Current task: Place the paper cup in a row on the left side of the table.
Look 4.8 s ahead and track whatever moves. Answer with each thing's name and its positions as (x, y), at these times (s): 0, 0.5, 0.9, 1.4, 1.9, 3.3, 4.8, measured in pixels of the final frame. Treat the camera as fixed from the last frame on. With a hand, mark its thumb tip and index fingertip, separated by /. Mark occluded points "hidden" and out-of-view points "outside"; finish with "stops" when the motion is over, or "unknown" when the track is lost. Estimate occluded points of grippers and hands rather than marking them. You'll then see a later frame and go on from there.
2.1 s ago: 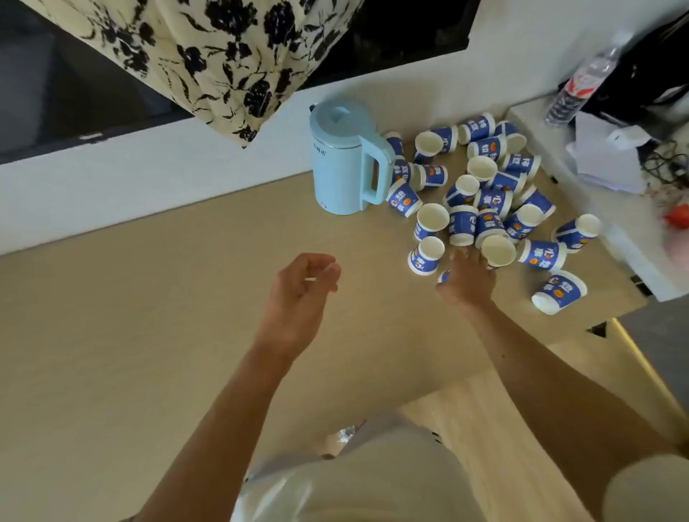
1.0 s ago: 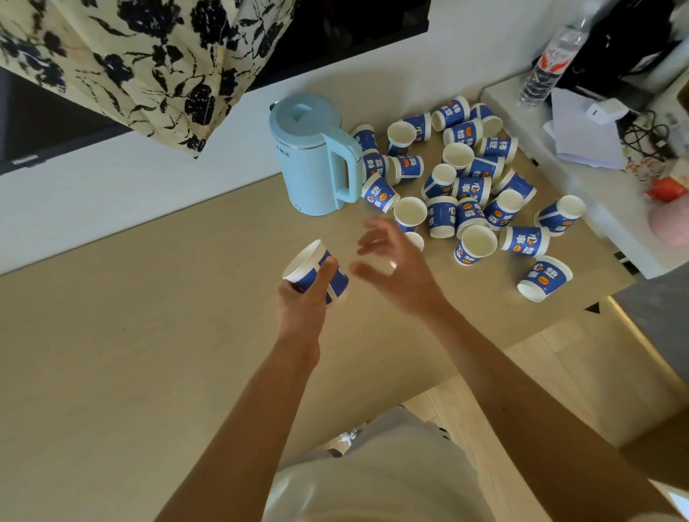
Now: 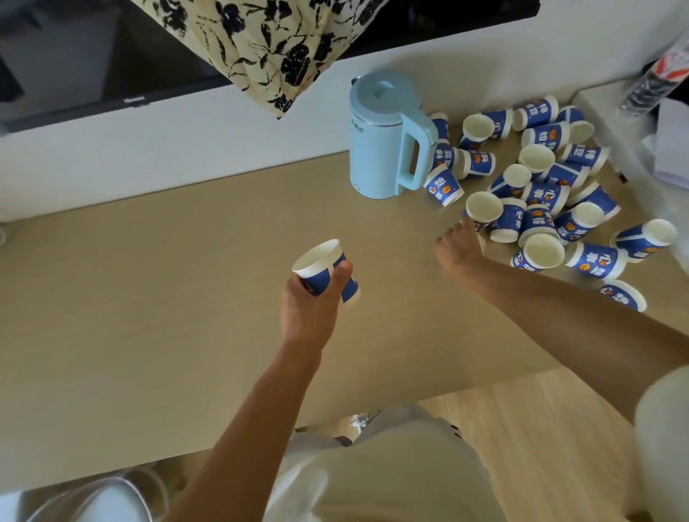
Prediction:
blue and white paper cup: (325, 272) (304, 276) (201, 282) outside outside (42, 210) (42, 212)
blue and white paper cup: (423, 245) (398, 233) (307, 228) (132, 258) (61, 252) (83, 231) (79, 205)
left hand: (343, 263)/(342, 265) (330, 272)/(300, 263) (229, 280)/(194, 270) (35, 291)/outside (18, 264)/outside (64, 216)/(36, 207) (45, 267)/(36, 261)
right hand: (452, 253)/(452, 244) (395, 251)/(406, 213) (301, 251)/(307, 212) (127, 283)/(138, 237) (48, 272)/(77, 236) (83, 247)/(89, 218) (79, 219)/(88, 195)

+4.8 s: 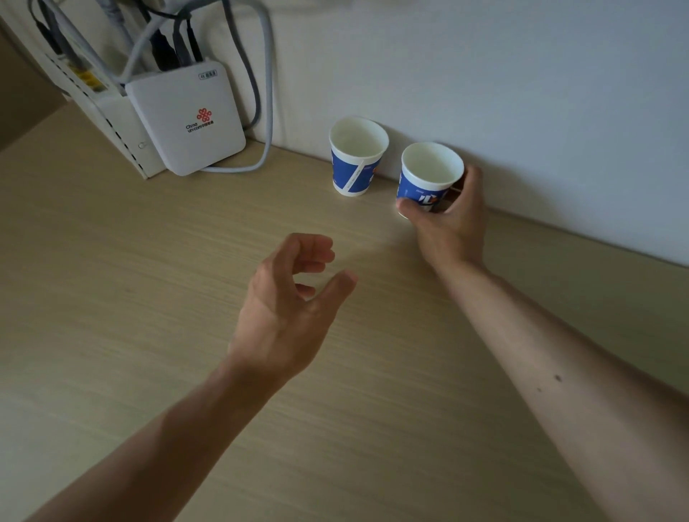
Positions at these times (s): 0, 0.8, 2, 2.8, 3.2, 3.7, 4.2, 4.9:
left hand: (350, 269)/(333, 244) (364, 264)/(344, 241) unknown
right hand: (400, 199)/(441, 170) (447, 236)/(497, 210) unknown

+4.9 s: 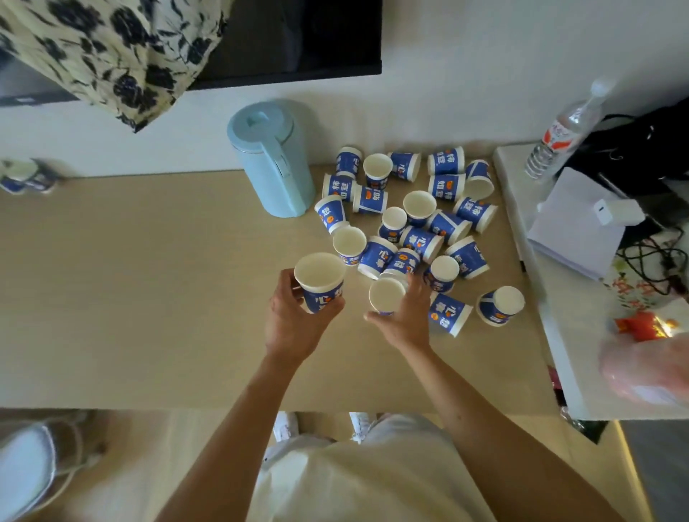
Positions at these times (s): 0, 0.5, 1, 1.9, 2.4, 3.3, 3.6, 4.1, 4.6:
blue and white paper cup: (320, 281) (286, 300) (174, 323) outside outside outside outside outside outside
blue and white paper cup: (386, 296) (381, 290) (278, 274) outside outside (36, 192) (53, 182) (52, 175) (51, 175)
left hand: (341, 300)/(310, 277) (311, 317)/(277, 297) (208, 336)/(167, 313) outside outside outside (4, 238)/outside (5, 235)/outside (22, 226)/(2, 209)
right hand: (363, 314)/(405, 276) (361, 304)/(394, 279) (262, 291)/(285, 246) outside outside (39, 200)/(49, 180) (57, 190)/(67, 173) (57, 185)/(69, 170) (26, 208)/(46, 195)

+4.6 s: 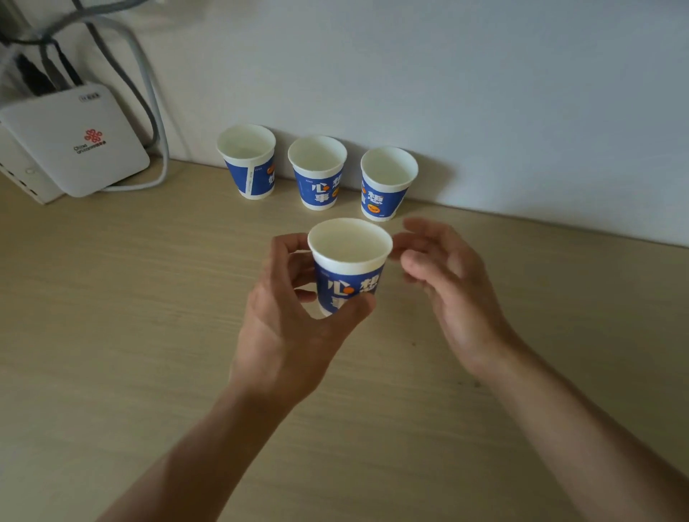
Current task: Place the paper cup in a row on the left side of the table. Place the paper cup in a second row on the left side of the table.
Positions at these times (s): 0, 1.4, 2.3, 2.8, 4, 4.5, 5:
blue and white paper cup: (349, 264) (458, 193) stops
left hand: (375, 302)/(326, 243) (424, 310)/(383, 249) unknown
right hand: (403, 260)/(404, 228) (430, 218)/(466, 188) unknown

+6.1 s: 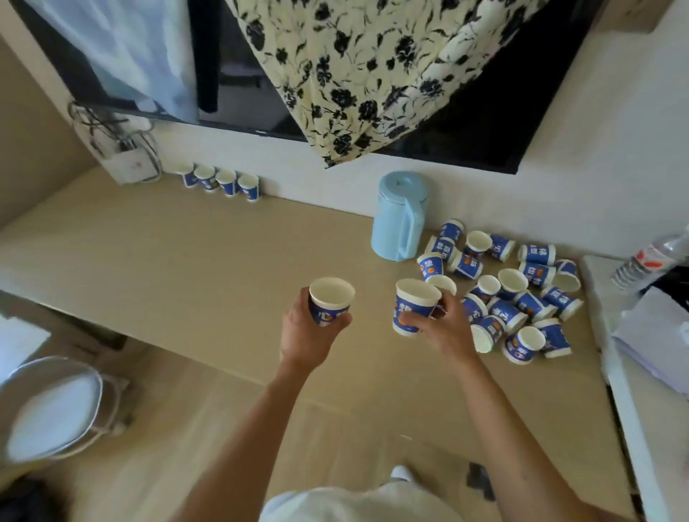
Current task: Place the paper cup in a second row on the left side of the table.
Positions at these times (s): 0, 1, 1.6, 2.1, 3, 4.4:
blue and white paper cup: (329, 300) (148, 247) (183, 219) (199, 212) (194, 204) (173, 183)
blue and white paper cup: (415, 307) (227, 244) (242, 216) (268, 203) (273, 192) (273, 192)
left hand: (350, 318)/(325, 295) (164, 258)/(147, 241) (192, 231)/(184, 214) (204, 222)/(203, 210) (199, 214)/(196, 200) (181, 190)/(170, 180)
right hand: (401, 317)/(417, 295) (213, 250)/(233, 236) (231, 223)/(250, 209) (260, 210)/(274, 197) (268, 205)/(288, 192) (195, 198)/(201, 184)

